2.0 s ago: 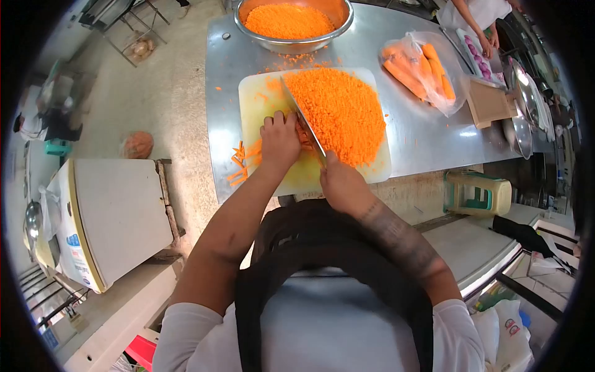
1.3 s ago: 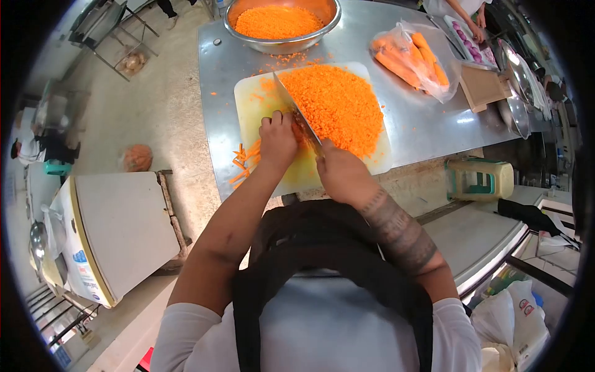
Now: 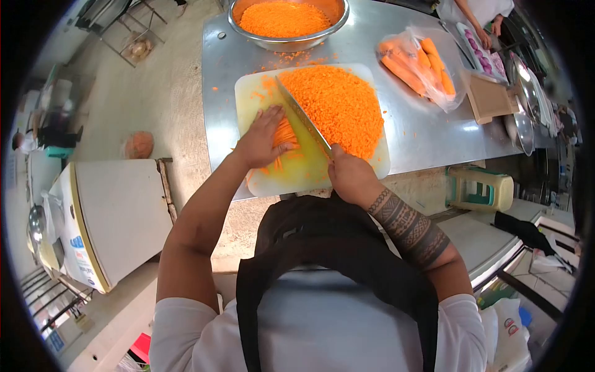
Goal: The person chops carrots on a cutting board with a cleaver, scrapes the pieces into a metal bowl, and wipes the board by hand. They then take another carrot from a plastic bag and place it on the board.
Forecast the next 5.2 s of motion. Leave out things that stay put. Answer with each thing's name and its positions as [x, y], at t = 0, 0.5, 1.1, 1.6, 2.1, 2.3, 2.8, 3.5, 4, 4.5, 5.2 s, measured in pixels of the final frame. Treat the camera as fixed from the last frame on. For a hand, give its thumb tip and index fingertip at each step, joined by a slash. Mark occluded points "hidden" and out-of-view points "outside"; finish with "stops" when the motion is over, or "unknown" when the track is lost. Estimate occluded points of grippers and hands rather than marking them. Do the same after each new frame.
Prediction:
large steel kitchen knife: [306, 117] [307, 115] [307, 116] [306, 117] [311, 121] [299, 111] [294, 112] [289, 112] [286, 111] [283, 113] [282, 116]
bunch of carrot strips: [282, 138] [295, 129] [286, 135] [295, 128] [297, 126] [297, 127] [295, 130] [292, 131] [290, 133] [289, 135] [286, 138]
left hand: [291, 146]/[282, 109] [305, 139]/[287, 106] [286, 157]/[258, 128] [289, 122]/[285, 116] [287, 126]/[286, 118] [288, 127]/[285, 115] [287, 128]/[284, 118] [284, 131]/[280, 120] [282, 135]/[280, 123] [282, 133]/[279, 124] [278, 138]/[278, 128]
right hand: [332, 164]/[338, 159] [333, 164]/[338, 156] [333, 166]/[339, 155] [336, 164]/[341, 156] [348, 166]/[352, 160] [332, 148]/[336, 143] [330, 153]/[334, 146] [319, 149]/[324, 145] [321, 146]/[325, 141] [320, 150]/[324, 147] [319, 156]/[324, 151]

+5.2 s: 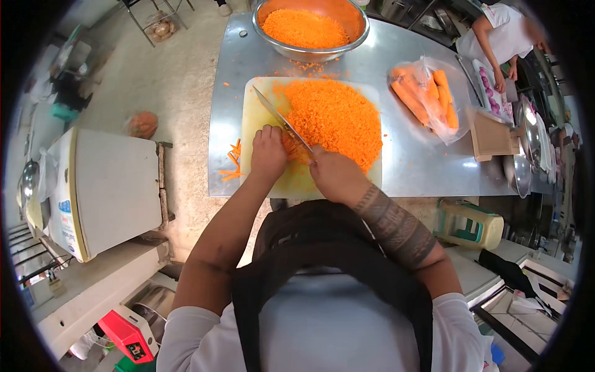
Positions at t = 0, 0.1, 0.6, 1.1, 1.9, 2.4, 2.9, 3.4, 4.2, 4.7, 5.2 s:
large steel kitchen knife: [284, 123] [289, 132] [280, 124] [279, 137] [308, 131] [308, 133] [308, 136] [303, 137] [296, 129] [292, 130] [289, 128]
bunch of carrot strips: [285, 144] [284, 145] [283, 147] [281, 153] [274, 156] [288, 147] [289, 141] [296, 147] [290, 145] stops
left hand: [278, 143]/[279, 134] [276, 144]/[278, 134] [280, 146]/[278, 140] [275, 152]/[275, 142] [273, 149]/[266, 132] [297, 152]/[291, 125] [286, 139]/[279, 128] [293, 147]/[293, 137] [286, 146]/[284, 135] stops
right hand: [313, 167]/[319, 163] [316, 173]/[322, 169] [305, 168]/[311, 166] [305, 181]/[313, 177] [331, 170]/[336, 166] [330, 173]/[335, 170] [333, 182]/[338, 177] [328, 187]/[334, 181] [316, 175]/[321, 170] [314, 170]/[321, 166] [310, 176]/[315, 172]

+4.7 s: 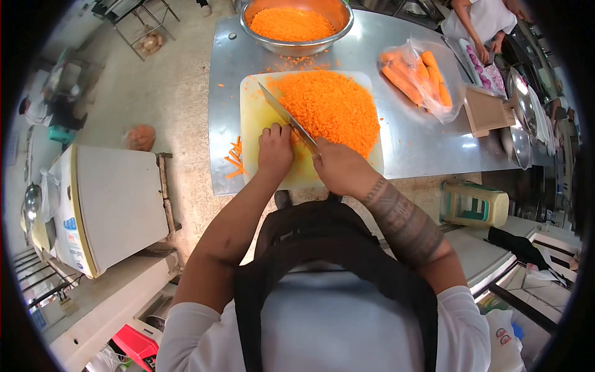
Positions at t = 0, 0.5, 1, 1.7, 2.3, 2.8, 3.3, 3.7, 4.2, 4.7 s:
large steel kitchen knife: [290, 119] [286, 119] [283, 123] [281, 124] [274, 123] [267, 128] [268, 131] [269, 130] [293, 116] [292, 116]
bunch of carrot strips: [292, 138] [290, 138] [288, 142] [284, 144] [282, 146] [275, 148] [273, 153] [277, 154] [299, 141] [294, 143]
left hand: [285, 142]/[286, 132] [283, 141]/[284, 132] [283, 145]/[283, 136] [278, 148]/[279, 138] [277, 149]/[277, 141] [271, 150]/[271, 143] [270, 151]/[271, 148] [277, 156]/[273, 152] [294, 142]/[295, 138] [291, 145]/[290, 143]
right hand: [316, 156]/[322, 152] [312, 163]/[317, 160] [311, 165]/[317, 161] [306, 164]/[315, 161] [297, 165]/[305, 160] [295, 173]/[302, 167] [297, 171]/[301, 166] [294, 170]/[300, 164] [320, 161]/[326, 157] [315, 156]/[322, 153]

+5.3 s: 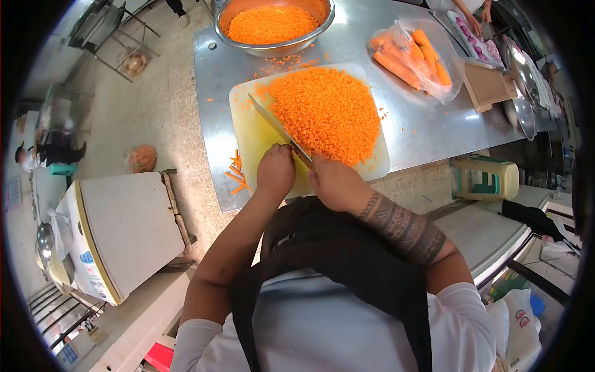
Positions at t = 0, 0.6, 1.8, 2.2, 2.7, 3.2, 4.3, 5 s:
large steel kitchen knife: [281, 131] [290, 128] [273, 141] [276, 142] [275, 142] [277, 157] [305, 120] [271, 116]
bunch of carrot strips: [292, 153] [286, 136] [278, 149] hidden hidden hidden hidden hidden
bunch of carrot strips: [237, 172] [237, 172] [237, 172] [237, 172] [239, 167] [230, 160] [282, 143] [289, 140]
left hand: [289, 158]/[287, 154] [282, 139]/[281, 135] [272, 160]/[276, 147] [228, 174]/[224, 150] [240, 177]/[237, 161] [232, 165]/[227, 163] [288, 148]/[278, 137] [286, 146]/[284, 134]
right hand: [313, 172]/[318, 166] [331, 162]/[335, 156] [307, 177]/[314, 170] [308, 182]/[315, 176] [306, 185]/[313, 179] [313, 199]/[319, 193] [348, 162]/[351, 155] [309, 145]/[315, 141]

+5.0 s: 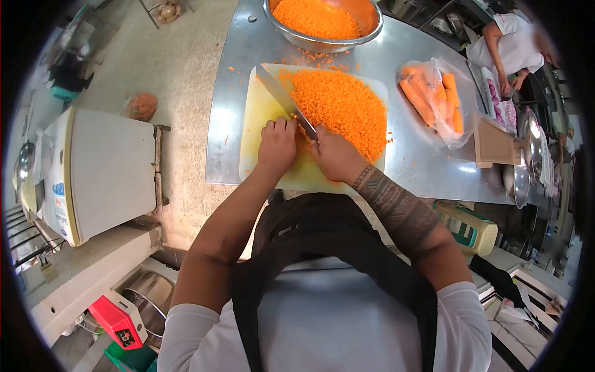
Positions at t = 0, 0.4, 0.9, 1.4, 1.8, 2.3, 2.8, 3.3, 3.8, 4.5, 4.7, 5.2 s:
large steel kitchen knife: [288, 103] [288, 106] [285, 107] [285, 107] [281, 110] [278, 114] [273, 116] [275, 121] [272, 123] [269, 136] [272, 136] [306, 116]
bunch of carrot strips: [296, 132] [290, 133] [293, 135] [291, 139] [290, 139] [287, 142] [282, 144] [281, 145] [277, 146] [274, 154] [274, 158] hidden
left hand: [290, 137]/[292, 125] [287, 139]/[287, 128] [286, 140]/[287, 129] [285, 140]/[286, 132] [285, 142]/[285, 134] [283, 143]/[282, 136] [278, 145]/[278, 140] [275, 148]/[275, 144] [271, 151]/[273, 145] [269, 157]/[270, 153] [271, 158]/[269, 155] [287, 117]/[285, 117]
right hand: [315, 143]/[321, 141] [312, 149]/[318, 144] [310, 146]/[316, 141] [306, 149]/[311, 144] [308, 154]/[314, 148] [302, 162]/[308, 156] [297, 162]/[305, 158] [297, 170]/[304, 166] [291, 174]/[300, 171] [289, 181]/[296, 178] [291, 181]/[299, 178] [338, 162]/[343, 159]

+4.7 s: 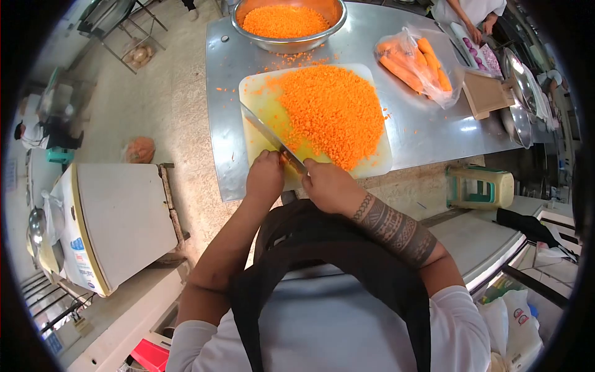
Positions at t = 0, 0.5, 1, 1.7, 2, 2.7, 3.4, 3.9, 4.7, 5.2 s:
large steel kitchen knife: [275, 139] [302, 111] [293, 112] [319, 107] [373, 73] [307, 83] [295, 104] [287, 124] [380, 82] [319, 72]
left hand: [279, 162]/[277, 160] [284, 120]/[282, 120] [282, 131]/[282, 129] [270, 133]/[250, 116] [280, 78]/[257, 71] [275, 97]/[272, 94] [264, 113]/[265, 107] [260, 127]/[262, 119] [275, 98]/[256, 85] [281, 81]/[281, 79]
right hand: [304, 177]/[311, 173] [344, 146]/[348, 143] [332, 144]/[335, 142] [367, 148]/[369, 142] [411, 99]/[407, 92] [353, 100]/[349, 94] [345, 128]/[342, 121] [333, 153]/[330, 145] [413, 120]/[411, 110] [367, 95]/[362, 91]

